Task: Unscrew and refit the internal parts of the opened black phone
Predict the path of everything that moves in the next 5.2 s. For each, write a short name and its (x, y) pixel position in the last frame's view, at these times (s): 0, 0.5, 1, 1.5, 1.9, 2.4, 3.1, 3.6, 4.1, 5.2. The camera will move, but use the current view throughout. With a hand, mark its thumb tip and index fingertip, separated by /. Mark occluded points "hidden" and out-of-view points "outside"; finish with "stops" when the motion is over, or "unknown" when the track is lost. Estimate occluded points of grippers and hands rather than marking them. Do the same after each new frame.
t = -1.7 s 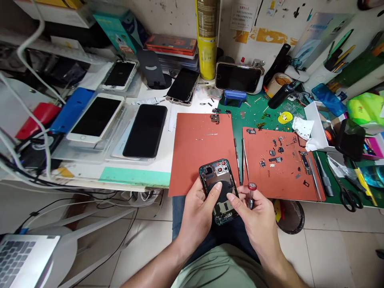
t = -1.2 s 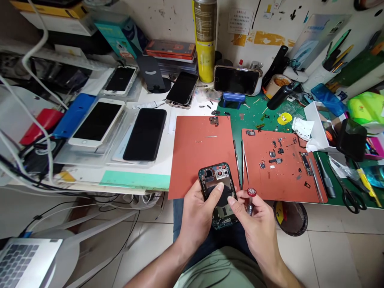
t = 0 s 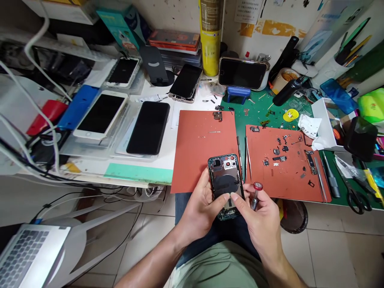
left hand: (235, 191)/(226, 167) (227, 184)/(226, 167) (227, 180)/(229, 169) (224, 178)/(227, 173) (228, 178)/(227, 176) (225, 176)/(226, 170) (237, 181)/(225, 172) (229, 175)/(227, 173) (219, 168)/(226, 167) (213, 184)/(226, 175)
right hand: (234, 193)/(238, 191) (233, 192)/(240, 193) (233, 194)/(237, 190) (232, 195)/(235, 194) (231, 196)/(234, 197) (233, 193)/(235, 197) (232, 194)/(233, 199) (235, 193)/(235, 196) (227, 191)/(231, 189) (230, 190)/(238, 196)

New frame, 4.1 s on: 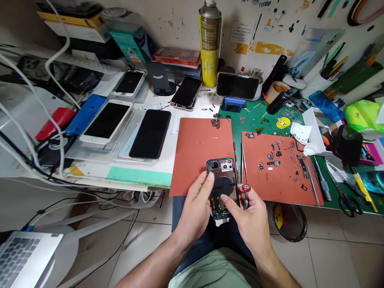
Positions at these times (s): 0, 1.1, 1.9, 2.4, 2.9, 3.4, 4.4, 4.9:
opened black phone chassis: (223, 188) (224, 195) (203, 181) (204, 174) (205, 173) stops
silver screwdriver with red cap: (246, 197) (250, 197) (253, 206) (228, 209) (216, 201) (209, 189) (210, 186) (212, 185)
left hand: (216, 171)/(222, 171) (210, 185)/(222, 178) (203, 176)/(214, 164) (194, 174)/(205, 165) (208, 190)/(204, 169) (205, 186)/(206, 168) (207, 185)/(207, 166) (207, 183)/(208, 166)
right hand: (224, 194)/(228, 192) (226, 192)/(234, 199) (235, 203)/(238, 214) (230, 203)/(220, 203) (222, 196)/(215, 197) (213, 188)/(212, 191) (215, 185)/(214, 190) (216, 185)/(215, 190)

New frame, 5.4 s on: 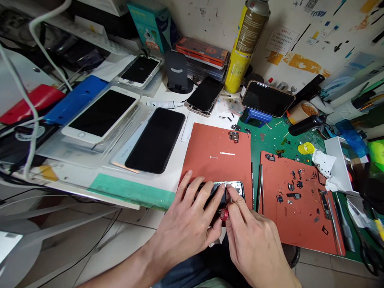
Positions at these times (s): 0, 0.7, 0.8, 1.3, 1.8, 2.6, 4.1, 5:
opened black phone chassis: (219, 194) (219, 195) (219, 195) (219, 196) (221, 198) (224, 228) (223, 196) (223, 197)
silver screwdriver with red cap: (225, 214) (226, 213) (226, 212) (226, 209) (275, 284) (248, 236) (275, 149) (258, 152)
left hand: (220, 213)/(223, 188) (220, 210)/(224, 189) (220, 210)/(224, 188) (220, 211)/(222, 188) (216, 212)/(224, 189) (215, 250)/(202, 202) (212, 218)/(219, 180) (209, 218)/(217, 183)
right hand: (232, 217)/(227, 219) (236, 217)/(228, 219) (237, 217)/(228, 218) (237, 217)/(228, 214) (269, 277)/(258, 284) (241, 228)/(233, 249) (263, 147)/(289, 137) (250, 152)/(266, 142)

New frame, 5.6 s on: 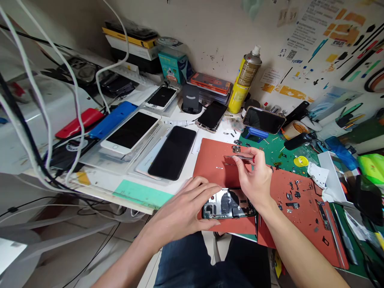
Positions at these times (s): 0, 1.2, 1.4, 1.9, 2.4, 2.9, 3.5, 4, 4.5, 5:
silver screwdriver with red cap: (243, 158) (254, 219) (250, 217) (249, 217) (249, 217) (247, 219) (264, 225) (282, 246) (281, 244) (275, 237)
left hand: (214, 221)/(224, 190) (214, 205)/(220, 199) (215, 208)/(219, 203) (214, 208)/(215, 210) (215, 208)/(213, 210) (214, 208)/(213, 210) (221, 229)/(217, 199) (218, 219)/(224, 195) (218, 216)/(227, 194) (219, 216)/(229, 195)
right hand: (239, 157)/(243, 152) (246, 219)/(263, 213) (243, 218)/(260, 212) (242, 217)/(257, 211) (240, 217)/(256, 210) (238, 218)/(255, 214) (254, 219)/(274, 220) (279, 240)/(298, 243) (277, 238)/(298, 241) (267, 231)/(287, 233)

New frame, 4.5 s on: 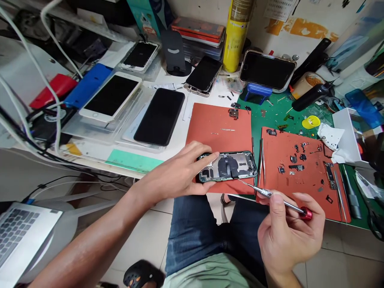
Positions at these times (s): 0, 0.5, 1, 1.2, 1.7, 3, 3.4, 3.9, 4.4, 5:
silver screwdriver with red cap: (277, 200) (271, 194) (267, 192) (262, 190) (247, 181) (241, 181) (242, 181) (242, 180) (241, 180) (239, 184)
right hand: (273, 194)/(296, 197) (262, 189)/(285, 190) (256, 186)/(278, 187) (246, 184)/(275, 186) (235, 175)/(252, 178) (233, 174)/(241, 179) (233, 173)/(241, 179) (235, 173)/(242, 176) (234, 173)/(239, 177) (236, 177)/(237, 176)

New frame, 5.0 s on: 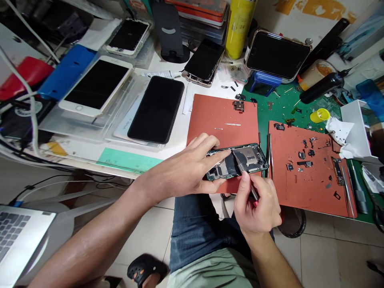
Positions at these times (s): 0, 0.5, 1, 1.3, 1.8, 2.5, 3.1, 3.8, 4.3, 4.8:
opened black phone chassis: (235, 162) (235, 162) (235, 162) (235, 162) (232, 163) (228, 163) (226, 163) (231, 163) stops
silver screwdriver with red cap: (249, 184) (250, 183) (250, 182) (250, 182) (276, 166) (245, 122) (261, 170) (249, 178) stops
left hand: (225, 181)/(233, 155) (226, 181)/(232, 155) (226, 180)/(232, 155) (225, 181)/(231, 154) (222, 183)/(227, 158) (206, 159)/(204, 170) (205, 159)/(209, 152) (207, 166)/(210, 167) (206, 164)/(213, 168) (206, 163)/(211, 166)
right hand: (244, 176)/(248, 176) (245, 175)/(249, 174) (243, 174)/(249, 173) (242, 173)/(248, 172) (265, 160)/(280, 154) (242, 119)/(248, 114) (251, 164)/(261, 159) (244, 178)/(252, 171) stops

